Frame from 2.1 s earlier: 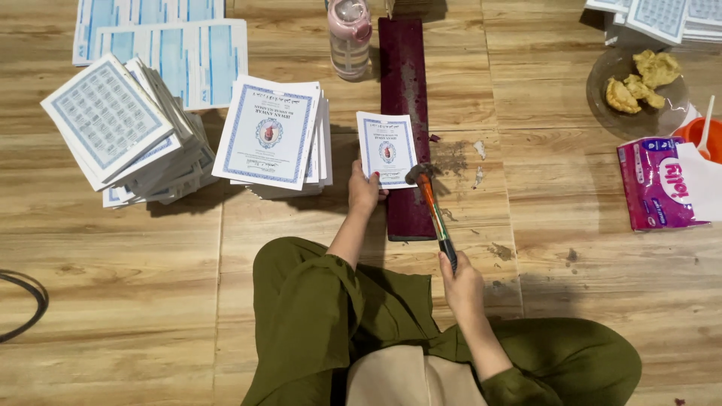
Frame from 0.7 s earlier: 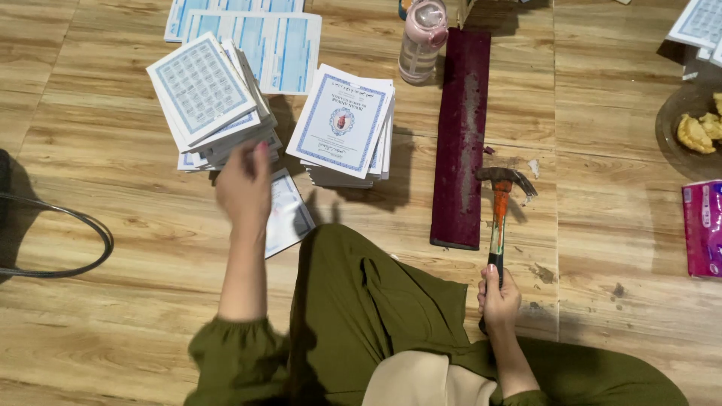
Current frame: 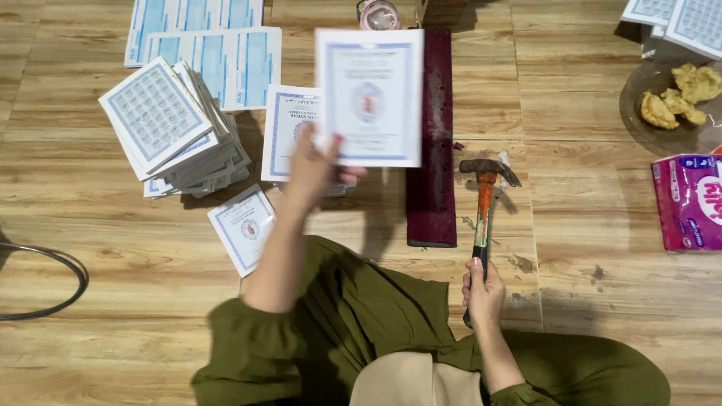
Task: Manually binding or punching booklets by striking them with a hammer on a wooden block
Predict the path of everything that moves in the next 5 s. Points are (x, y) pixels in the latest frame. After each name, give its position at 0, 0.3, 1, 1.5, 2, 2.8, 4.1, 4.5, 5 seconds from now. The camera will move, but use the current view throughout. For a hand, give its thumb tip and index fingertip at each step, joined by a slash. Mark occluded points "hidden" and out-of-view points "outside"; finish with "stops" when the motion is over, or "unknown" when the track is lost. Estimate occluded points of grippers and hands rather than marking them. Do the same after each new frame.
claw hammer with orange and black handle: (482, 226) (490, 212) (464, 202) (458, 189) (470, 193) (462, 210) (472, 201) (477, 198) (467, 210)
white booklet with blue border: (369, 99) (415, 182) (413, 181) (411, 181) (413, 180) (413, 173) (412, 167) (411, 158) (412, 156)
left hand: (340, 133)/(314, 124) (400, 203)/(395, 194) (400, 204)/(387, 192) (399, 203)/(386, 191) (400, 203)/(387, 191) (403, 197)/(389, 185) (409, 192)/(391, 177) (400, 181)/(390, 169) (400, 179)/(390, 168)
right hand: (478, 260)/(467, 268) (484, 248)/(474, 257) (461, 232)/(471, 241) (457, 219)/(464, 230) (462, 228)/(467, 236) (460, 240)/(469, 253) (469, 236)/(473, 247) (469, 238)/(475, 250) (458, 244)/(464, 254)

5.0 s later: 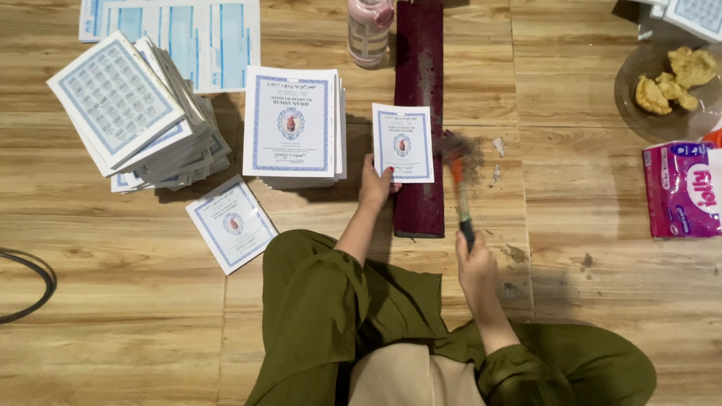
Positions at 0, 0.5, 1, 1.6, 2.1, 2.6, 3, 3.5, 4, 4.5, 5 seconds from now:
claw hammer with orange and black handle: (461, 201) (457, 201) (470, 204) (454, 208) (516, 220) (484, 221) (450, 206) (451, 180) (465, 198) (456, 217) (454, 213)
white booklet with blue border: (403, 143) (400, 141) (400, 141) (401, 140) (415, 130) (405, 180) (402, 172) (402, 173) (402, 171) (404, 169) (403, 160)
left hand: (390, 168)/(381, 156) (389, 165)/(378, 152) (387, 163)/(376, 152) (388, 163)/(375, 151) (388, 156)/(385, 142) (397, 192)/(377, 177) (396, 190)/(376, 167) (392, 191)/(376, 167) (392, 188)/(372, 165) (392, 187)/(375, 164) (390, 177)/(373, 154)
right hand: (452, 237)/(458, 246) (455, 233)/(461, 245) (462, 248)/(464, 256) (456, 242)/(462, 255) (503, 250)/(490, 258) (480, 249)/(469, 261) (452, 239)/(459, 248) (457, 214)/(462, 221) (460, 236)/(463, 243) (453, 253)/(458, 264) (456, 252)/(457, 260)

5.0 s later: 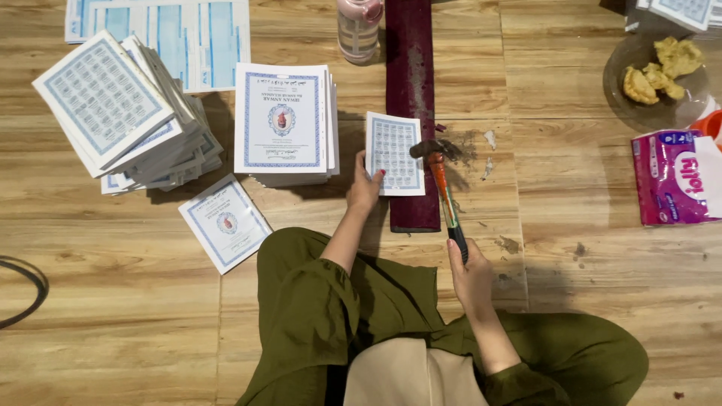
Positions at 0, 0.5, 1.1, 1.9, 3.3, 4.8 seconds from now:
claw hammer with orange and black handle: (447, 205) (457, 202) (468, 204) (499, 217) (463, 223) (472, 174)
white booklet with blue border: (395, 155) (392, 148) (393, 143) (406, 155) (205, 244) (205, 244)
white booklet with blue border: (281, 118) (281, 118) (281, 118) (281, 118) (273, 121) (393, 147)
left hand: (382, 171)/(365, 150) (383, 159)/(368, 141) (382, 155)/(368, 137) (379, 179)/(374, 152) (302, 143)/(207, 89) (389, 164)/(366, 143)
right hand: (449, 244)/(451, 252) (452, 240)/(452, 250) (468, 241)/(471, 255) (488, 251)/(476, 260) (463, 255)/(451, 265) (468, 213)/(475, 224)

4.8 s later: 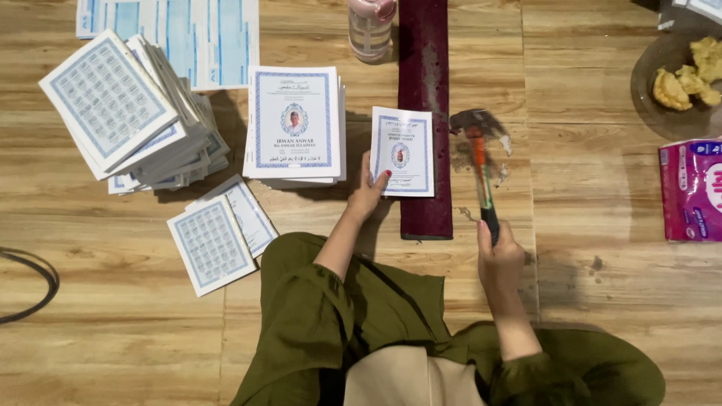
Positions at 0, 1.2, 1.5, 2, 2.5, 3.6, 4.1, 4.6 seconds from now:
claw hammer with orange and black handle: (483, 184) (470, 225) (467, 217) (465, 223) (511, 221) (457, 220) (461, 212) (460, 201)
white booklet with blue border: (402, 152) (404, 155) (404, 154) (411, 150) (397, 167) (399, 154) (403, 148) (404, 156)
left hand: (397, 171)/(374, 148) (394, 165)/(380, 144) (394, 168)/(382, 147) (395, 164)/(390, 144) (366, 152)/(381, 169) (402, 179)/(376, 147) (397, 174)/(381, 144) (396, 182)/(378, 151)
right hand: (477, 225)/(484, 236) (457, 264)/(463, 272) (460, 257)/(462, 269) (470, 260)/(465, 274) (503, 257)/(488, 269) (460, 260)/(466, 266) (465, 253)/(464, 265) (460, 238)/(461, 248)

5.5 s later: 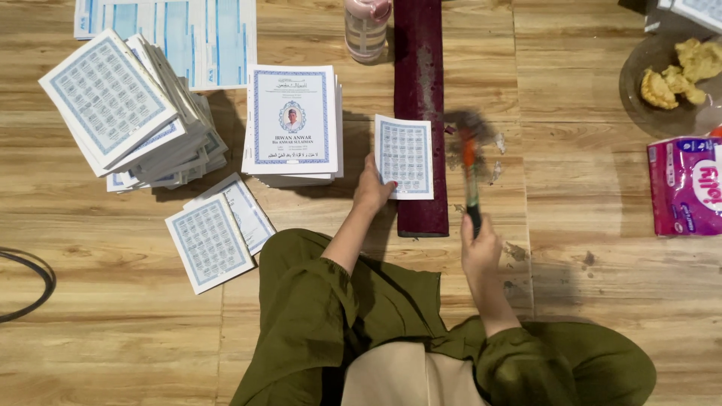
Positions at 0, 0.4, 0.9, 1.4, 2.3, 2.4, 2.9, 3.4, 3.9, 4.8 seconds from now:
claw hammer with orange and black handle: (470, 184) (470, 190) (448, 183) (460, 170) (463, 173) (455, 188) (470, 174) (463, 177) (452, 167) (464, 198)
white booklet with blue border: (404, 157) (403, 158) (403, 163) (403, 163) (401, 155) (400, 153) (400, 151) (401, 152) (401, 151) (411, 143)
left hand: (397, 184)/(377, 152) (397, 184)/(377, 153) (395, 186)/(375, 155) (396, 188)/(375, 157) (390, 178)/(376, 160) (388, 174)/(374, 154) (388, 172)/(374, 152) (390, 173)/(374, 151) (389, 172)/(371, 149) (399, 165)/(383, 148)
right hand: (462, 217)/(464, 223) (460, 224)/(463, 230) (450, 216)/(460, 228) (458, 205)/(461, 219) (455, 211)/(460, 218) (449, 222)/(455, 233) (475, 209)/(480, 219) (460, 215)/(462, 223) (450, 201)/(459, 206) (473, 239)/(469, 254)

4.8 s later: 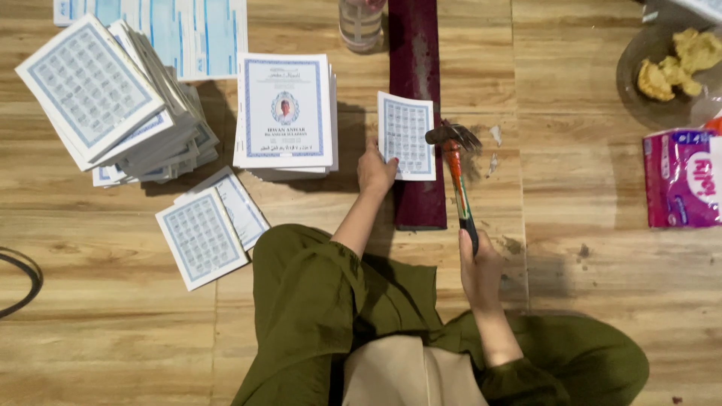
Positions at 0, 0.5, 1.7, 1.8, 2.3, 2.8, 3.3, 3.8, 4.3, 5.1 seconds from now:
claw hammer with orange and black handle: (459, 193) (459, 186) (465, 201) (452, 207) (462, 183) (453, 176) (459, 163) (454, 152) (494, 196) (508, 215)
white booklet with blue border: (406, 136) (402, 134) (400, 130) (400, 130) (399, 129) (398, 130) (398, 134) (396, 135) (413, 180) (414, 187)
left hand: (393, 159)/(378, 142) (393, 159)/(377, 140) (389, 152)/(375, 135) (390, 153)/(374, 135) (388, 152)/(373, 134) (387, 154)/(373, 134) (387, 157)/(370, 137) (383, 158)/(372, 137) (357, 152)/(383, 166) (452, 231)/(418, 177)
right hand: (467, 234)/(464, 249) (453, 225)/(459, 239) (465, 238)/(466, 250) (451, 242)/(455, 255) (459, 222)/(464, 233) (450, 213)/(456, 226) (454, 198)/(458, 207) (453, 187)/(452, 201) (492, 228)/(477, 239) (502, 242)/(483, 254)

